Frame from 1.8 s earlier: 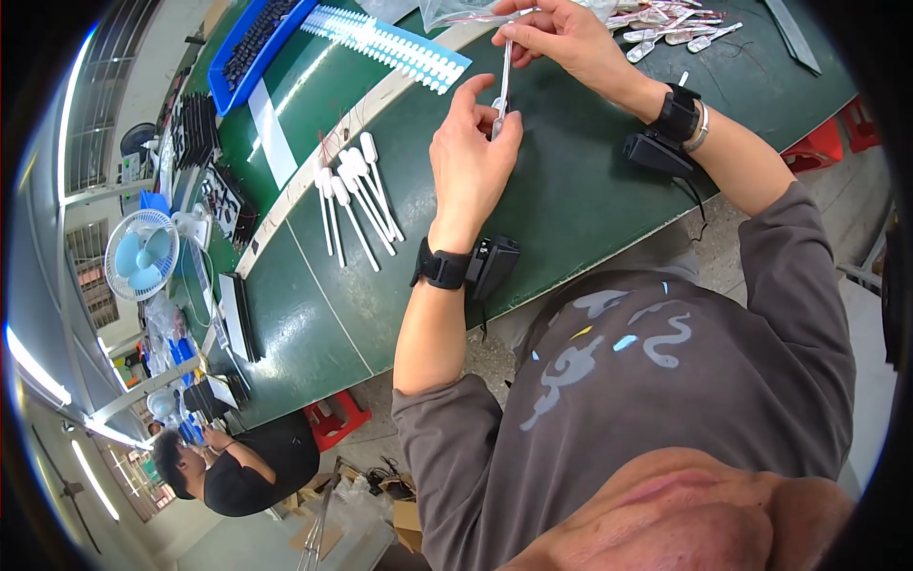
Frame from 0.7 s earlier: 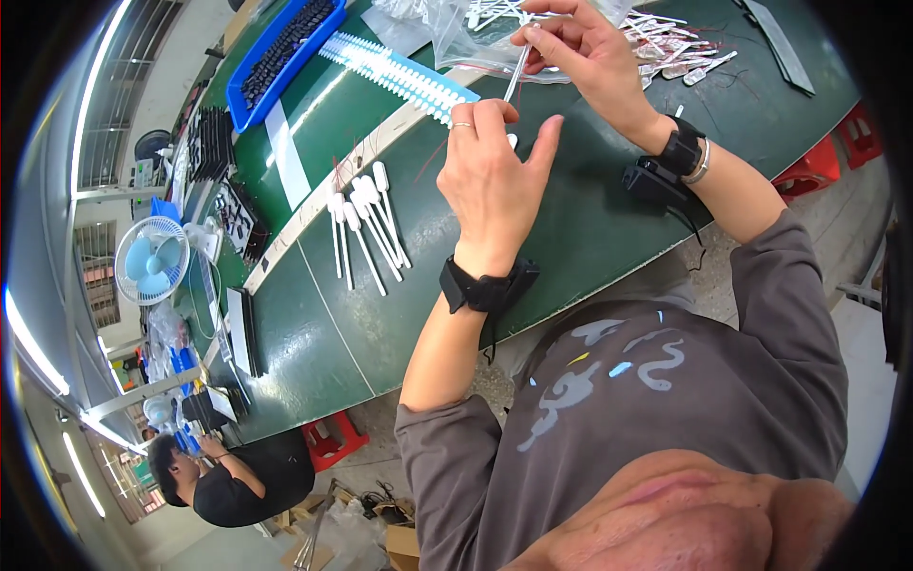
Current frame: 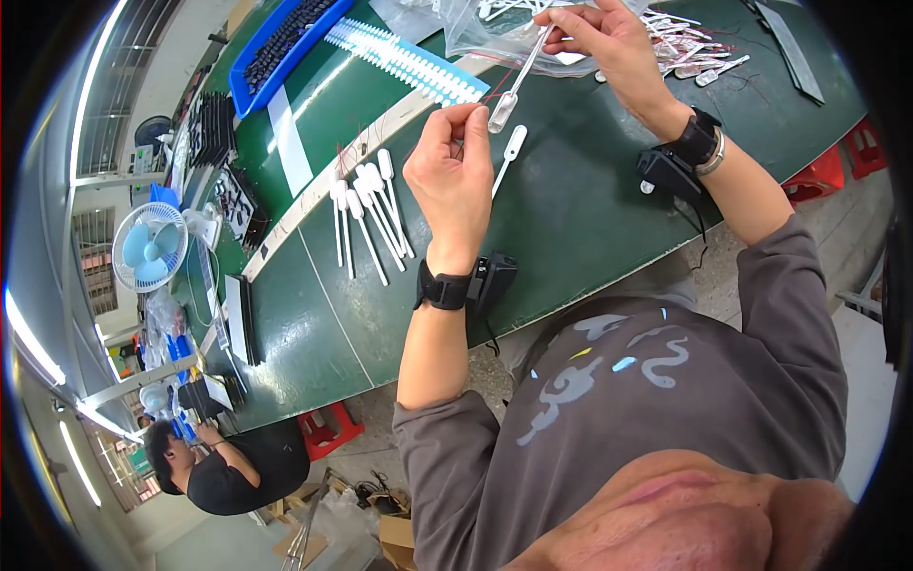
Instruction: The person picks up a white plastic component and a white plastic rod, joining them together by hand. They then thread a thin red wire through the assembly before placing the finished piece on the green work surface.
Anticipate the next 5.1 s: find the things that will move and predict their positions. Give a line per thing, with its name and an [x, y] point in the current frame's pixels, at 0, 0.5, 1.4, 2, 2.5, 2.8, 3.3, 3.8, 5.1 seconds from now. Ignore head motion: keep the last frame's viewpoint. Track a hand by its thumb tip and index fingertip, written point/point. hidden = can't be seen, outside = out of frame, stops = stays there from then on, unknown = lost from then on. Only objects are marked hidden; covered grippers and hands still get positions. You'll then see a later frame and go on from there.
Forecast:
left hand: [481, 116]/[472, 111] [482, 123]/[478, 111] [487, 124]/[487, 116] [489, 128]/[489, 121] [495, 126]/[502, 123] [484, 124]/[491, 125] [512, 136]/[515, 136] [513, 97]/[515, 97] [520, 105]/[519, 104]

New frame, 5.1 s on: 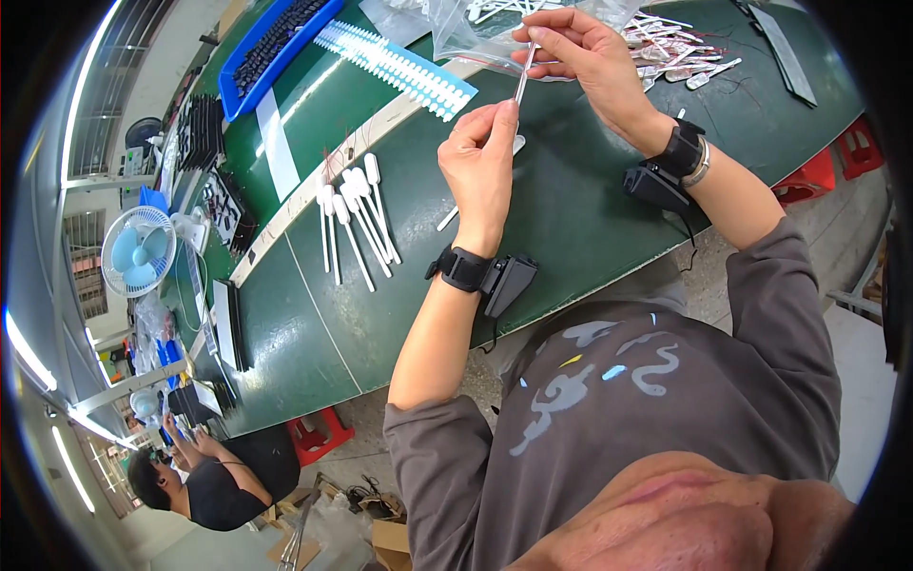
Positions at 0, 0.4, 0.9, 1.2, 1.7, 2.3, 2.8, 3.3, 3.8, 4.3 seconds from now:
white plastic paddle-shaped stem with red wire: [519, 93] [513, 95] [505, 97] [497, 109] [501, 128] [504, 126] [502, 130] [502, 124] [502, 129] [515, 137]
left hand: [510, 108]/[509, 107] [505, 112]/[504, 109] [495, 116]/[495, 115] [488, 120]/[487, 120] [489, 139]/[487, 136] [488, 142]/[489, 132] [488, 145]/[486, 138] [486, 139]/[482, 126] [485, 140]/[482, 133] [500, 140]/[491, 138]
right hand: [540, 32]/[530, 25] [539, 35]/[520, 27] [534, 40]/[512, 34] [526, 56]/[509, 52] [524, 129]/[507, 119] [519, 126]/[511, 120] [515, 126]/[514, 118] [516, 120]/[516, 117] [514, 123]/[506, 110] [514, 131]/[513, 127]

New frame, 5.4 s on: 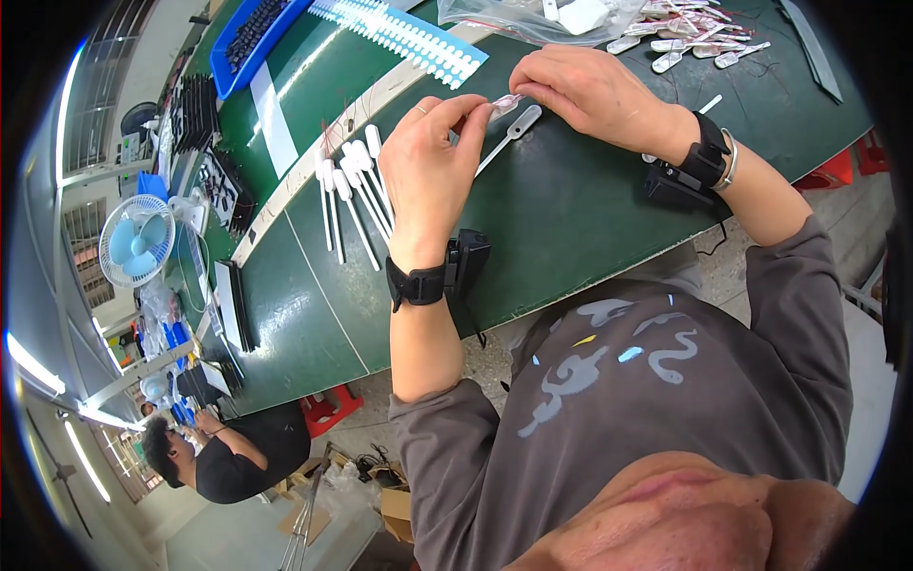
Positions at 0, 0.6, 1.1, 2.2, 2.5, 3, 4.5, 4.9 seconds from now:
white plastic paddle-shaped stem with red wire: [542, 93] [544, 92] [542, 89] [538, 75] [540, 78] [546, 89] [493, 56] [492, 57]
left hand: [488, 115]/[479, 110] [487, 111]/[481, 107] [490, 111]/[482, 107] [466, 105]/[465, 96] [465, 95]/[459, 78] [506, 110]/[498, 99] [435, 92]/[439, 84] unknown
right hand: [531, 90]/[529, 85] [529, 91]/[529, 84] [527, 96]/[530, 87] [527, 77]/[517, 72] [528, 79]/[519, 76] [529, 97]/[519, 89] [540, 24]/[510, 22] [540, 13]/[510, 15]

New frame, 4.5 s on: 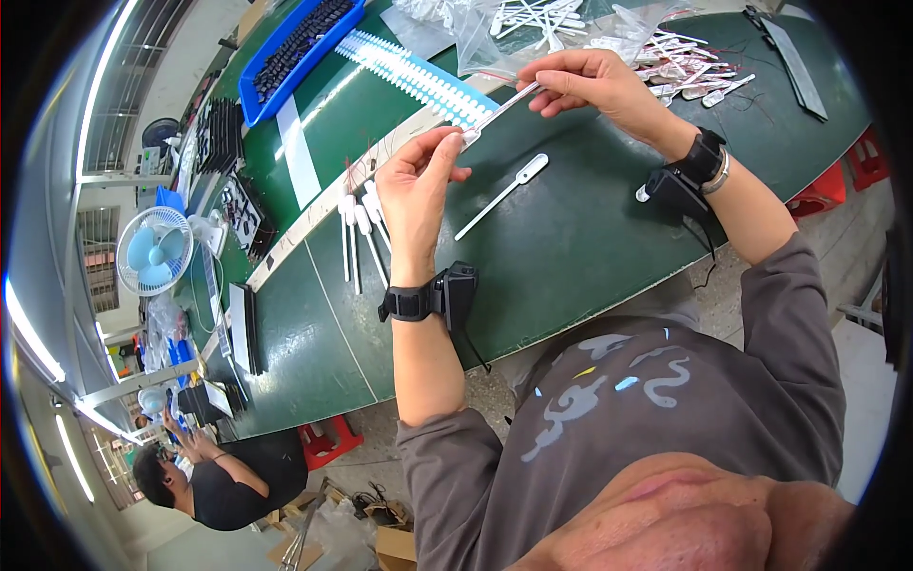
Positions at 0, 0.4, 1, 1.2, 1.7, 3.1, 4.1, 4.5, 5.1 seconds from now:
white plastic paddle-shaped stem with red wire: [504, 107] [503, 108] [504, 107] [506, 101] [507, 144] [512, 129] [510, 140] [511, 137] [503, 134]
right hand: [545, 78]/[519, 76] [545, 68]/[519, 69] [552, 60]/[527, 59] [556, 54]/[531, 53] [545, 93]/[520, 90] [539, 106]/[517, 102] [543, 107]/[519, 121] [543, 95]/[519, 118] [540, 98]/[525, 109]

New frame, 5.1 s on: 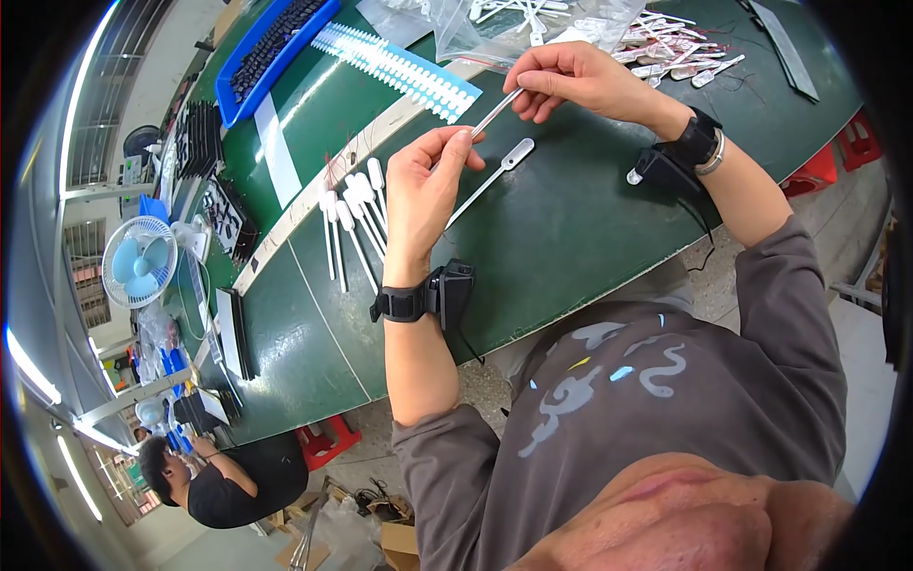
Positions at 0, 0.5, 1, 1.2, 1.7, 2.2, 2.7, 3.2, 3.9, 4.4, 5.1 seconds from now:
white plastic paddle-shaped stem with red wire: [486, 120] [501, 136] [506, 144] [507, 142] [524, 143] [525, 142] [528, 128] [525, 124] [522, 128] [540, 147] [542, 144]
left hand: [466, 135]/[478, 138] [487, 142]/[493, 146] [490, 151]/[487, 148] [487, 161]/[479, 156] [492, 161]/[485, 155] [487, 158]/[484, 156] [478, 149]/[474, 140] [463, 149]/[459, 140] [470, 149]/[468, 142] [486, 155]/[485, 150] [482, 157]/[479, 145]
right hand: [525, 80]/[508, 93] [518, 116]/[497, 103] [518, 142]/[510, 139] [518, 141]/[512, 136] [516, 150]/[516, 145] [514, 152]/[509, 146] [514, 137]/[513, 134] [515, 133]/[513, 130] [515, 135]/[511, 131] [517, 146]/[515, 158] [518, 144]/[519, 155]

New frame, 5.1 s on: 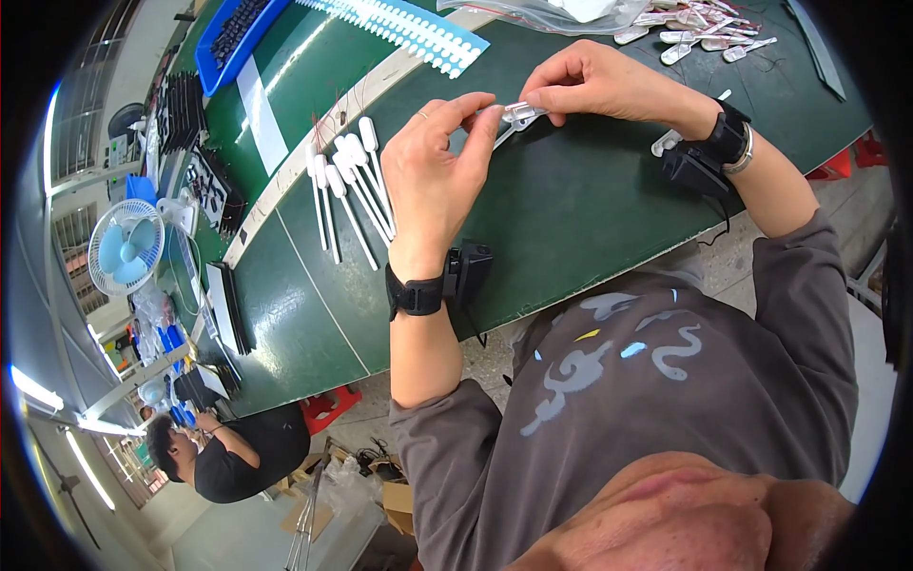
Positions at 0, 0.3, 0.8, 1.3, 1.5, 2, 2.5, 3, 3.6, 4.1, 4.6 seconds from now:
white plastic paddle-shaped stem with red wire: [559, 104] [559, 102] [557, 109] [559, 107] [559, 105] [557, 104] [558, 101] [559, 99] [562, 101] [582, 113] [575, 43]
left hand: [490, 117]/[486, 103] [488, 107]/[488, 98] [499, 122]/[499, 113] [494, 118]/[492, 111] [494, 115]/[492, 109] [495, 116]/[492, 108] [495, 111]/[494, 102] [497, 113]/[497, 102] [503, 110]/[503, 106] [465, 107]/[465, 98] [527, 129]/[515, 116]
right hand: [532, 103]/[531, 115] [531, 102]/[528, 110] [533, 111]/[533, 119] [531, 108]/[531, 114] [531, 107]/[530, 114] [530, 104]/[528, 110] [529, 98]/[529, 107] [533, 99]/[531, 105] [535, 105]/[532, 109] [538, 100]/[541, 118] [550, 3]/[539, 28]

